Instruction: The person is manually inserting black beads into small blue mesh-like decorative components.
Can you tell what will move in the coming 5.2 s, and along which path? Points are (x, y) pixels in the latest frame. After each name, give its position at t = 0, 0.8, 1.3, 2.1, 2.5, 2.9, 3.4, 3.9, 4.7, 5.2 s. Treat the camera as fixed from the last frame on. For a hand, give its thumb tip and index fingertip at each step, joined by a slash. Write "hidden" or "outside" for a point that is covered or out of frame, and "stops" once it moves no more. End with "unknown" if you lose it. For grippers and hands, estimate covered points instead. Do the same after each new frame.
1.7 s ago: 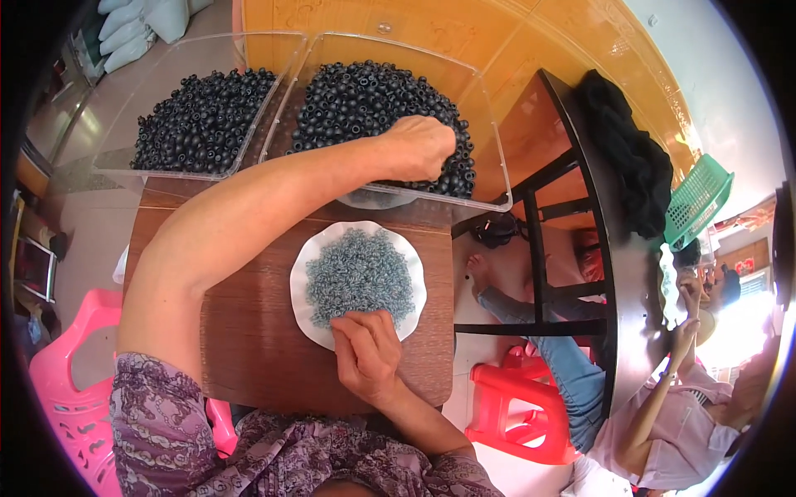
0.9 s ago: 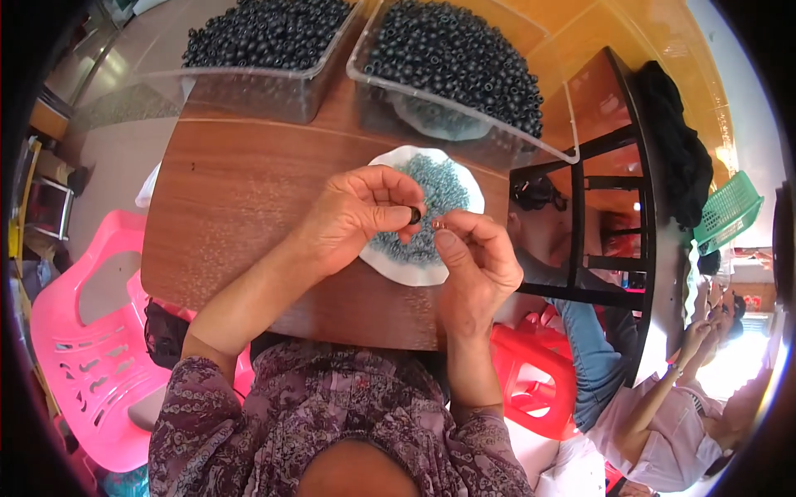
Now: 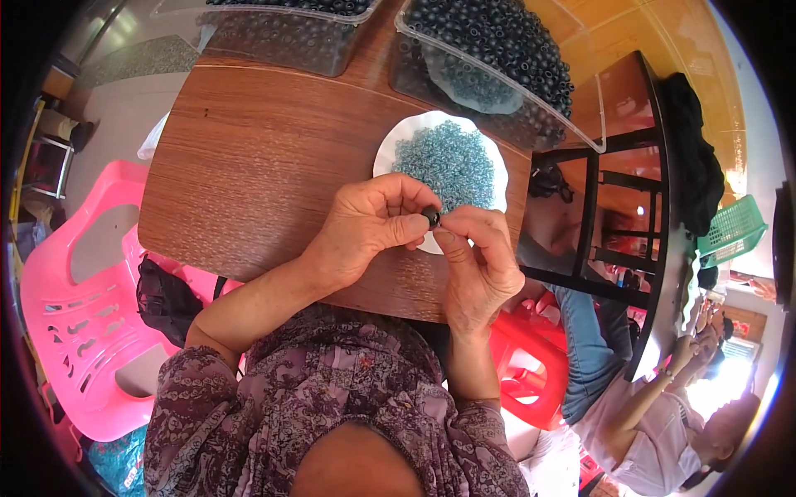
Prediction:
black bead: (430, 217) (424, 206) (424, 202) (424, 195) (422, 191) (424, 187) (436, 207) (439, 212) (435, 206) (439, 212)
small black bead insert: hidden hidden hidden hidden (554, 69) (490, 153) (449, 210) (449, 214) hidden hidden
left hand: (428, 220)/(435, 207) (428, 210)/(437, 209) (436, 202)/(439, 199) (421, 197)/(427, 195) (417, 193)/(425, 190) (421, 187)/(429, 183) (430, 203)/(440, 200) (435, 216)/(440, 206) (429, 207)/(435, 201) (426, 210)/(435, 204)
right hand: (436, 229)/(449, 221) (503, 327)/(518, 306) (524, 178)/(503, 145) (535, 84)/(533, 81) (558, 68)/(549, 67) (498, 154)/(495, 140) (451, 219)/(457, 202) (451, 223)/(453, 208) (437, 224)/(446, 203) (437, 217)/(449, 202)

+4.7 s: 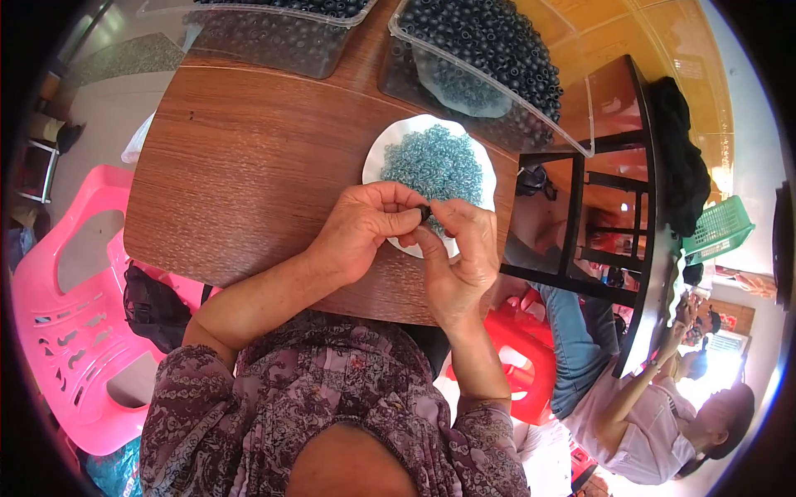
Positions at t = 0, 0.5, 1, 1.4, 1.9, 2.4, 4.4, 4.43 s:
black bead: (424, 212) (428, 218) (425, 222) (405, 235) hidden hidden hidden hidden
left hand: (418, 213)/(424, 207) (416, 216)/(424, 210) (403, 211)/(417, 212) (395, 235)/(394, 226) outside (366, 213)/(381, 201) (404, 203)/(405, 201) (404, 201)/(404, 199)
right hand: (426, 230)/(435, 209) (426, 223)/(439, 209) (415, 222)/(435, 219) (399, 250)/(421, 231) (433, 240)/(437, 228) (419, 239)/(423, 227) (420, 234)/(428, 223) (421, 234)/(429, 223)

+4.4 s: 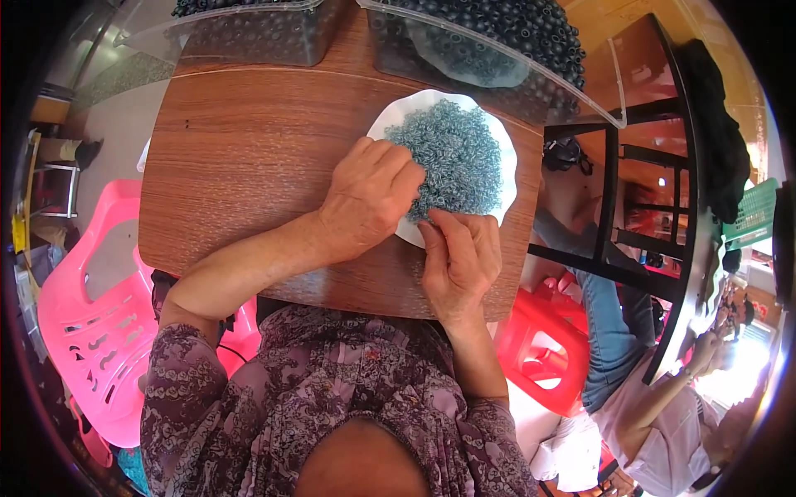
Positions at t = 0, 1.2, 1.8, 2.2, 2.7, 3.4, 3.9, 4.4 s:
black bead: hidden hidden hidden hidden (553, 35) (420, 162) (414, 210) (409, 217)
left hand: (410, 188)/(409, 187) (529, 36)/(530, 34) (570, 87)/(563, 71) (557, 76)/(556, 75) (550, 33)/(552, 38) (404, 154)/(434, 151) (407, 212)/(419, 196) (402, 222)/(419, 203)
right hand: (432, 224)/(439, 212) (462, 213)/(476, 202) (457, 207)/(471, 198) (451, 203)/(463, 193) (456, 201)/(467, 193) (454, 213)/(467, 200) (429, 227)/(439, 213) (419, 231)/(432, 223)

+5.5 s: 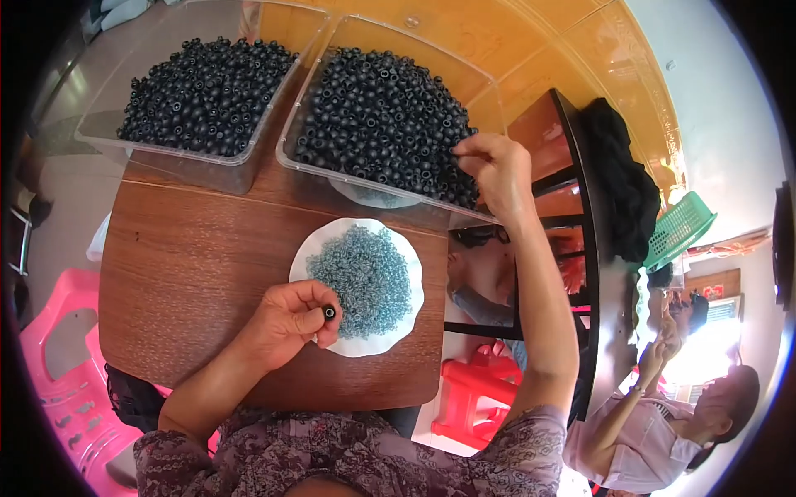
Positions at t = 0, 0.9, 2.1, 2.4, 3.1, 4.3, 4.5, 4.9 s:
black bead: (328, 312) (328, 311) (344, 335) (342, 341) (347, 346) (347, 337) (344, 342) hidden
small black bead insert: hidden (440, 148) (352, 337) (352, 343) (355, 346) hidden hidden hidden
left hand: (323, 312)/(333, 310) (323, 309)/(330, 309) (335, 337)/(344, 327) (337, 344)/(344, 334) (337, 346)/(348, 338) (334, 336)/(346, 331) (330, 342)/(340, 336) (329, 337)/(336, 340)
right hand: (469, 159)/(463, 148) (447, 161)/(440, 153) (357, 343)/(357, 331) (357, 346)/(353, 339) (359, 348)/(361, 343) (343, 342)/(351, 329) (341, 342)/(348, 331) (340, 340)/(348, 335)

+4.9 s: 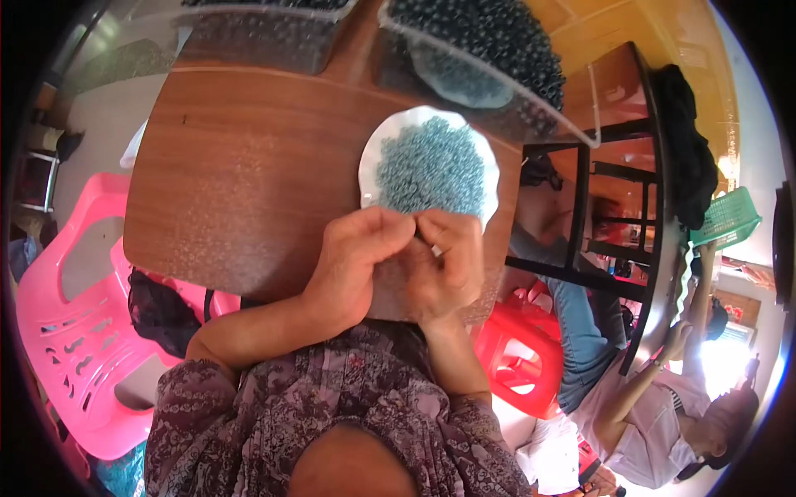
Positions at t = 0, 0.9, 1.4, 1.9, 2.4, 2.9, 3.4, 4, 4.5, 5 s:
black bead: hidden hidden hidden hidden hidden (496, 159) (419, 253) (412, 291) (402, 308) (400, 317)
left hand: (402, 224)/(408, 229) outside (438, 92)/(455, 65) (454, 85)/(465, 72) (413, 150)/(421, 138) (435, 201)/(446, 181) (411, 256)/(419, 238) (398, 289)/(407, 273) (392, 302)/(400, 293) (392, 313)/(404, 304)
right hand: (410, 232)/(425, 223) (510, 74)/(508, 61) (519, 58)/(519, 54) (499, 71)/(491, 62) (497, 68)/(489, 62) (511, 161)/(511, 150) (428, 256)/(427, 243) (418, 302)/(424, 291) (411, 318)/(416, 312) (428, 309)/(434, 300)

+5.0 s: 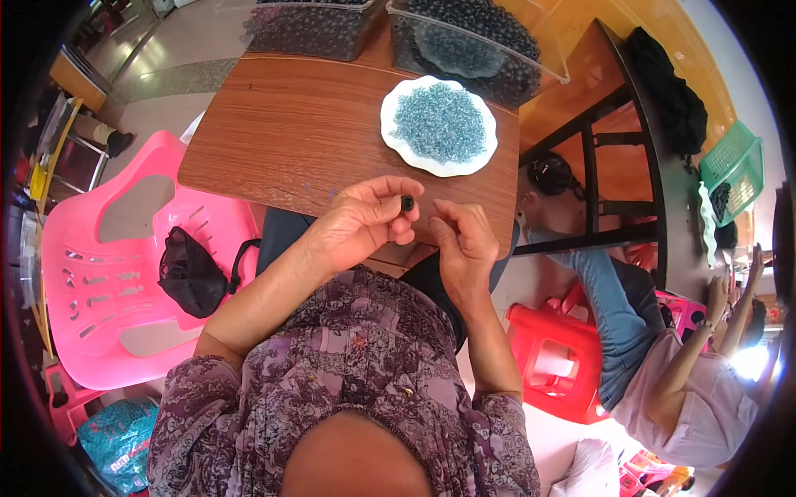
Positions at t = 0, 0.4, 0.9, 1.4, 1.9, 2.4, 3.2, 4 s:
black bead: (407, 204) (389, 210) (389, 214) (384, 201) (386, 202) (386, 203) (392, 183) (418, 122)
left hand: (398, 194)/(411, 194) (385, 204)/(394, 206) (380, 208)/(391, 213) (376, 196)/(389, 201) (377, 196)/(390, 200) (378, 197)/(392, 199) (386, 183)/(395, 180) (418, 125)/(412, 115)
right hand: (438, 222)/(442, 206) (456, 175)/(456, 161) (438, 166)/(435, 160) (408, 144)/(399, 132) (407, 143)/(403, 140) (446, 132)/(446, 127) (448, 140)/(449, 130) (427, 140)/(436, 132)

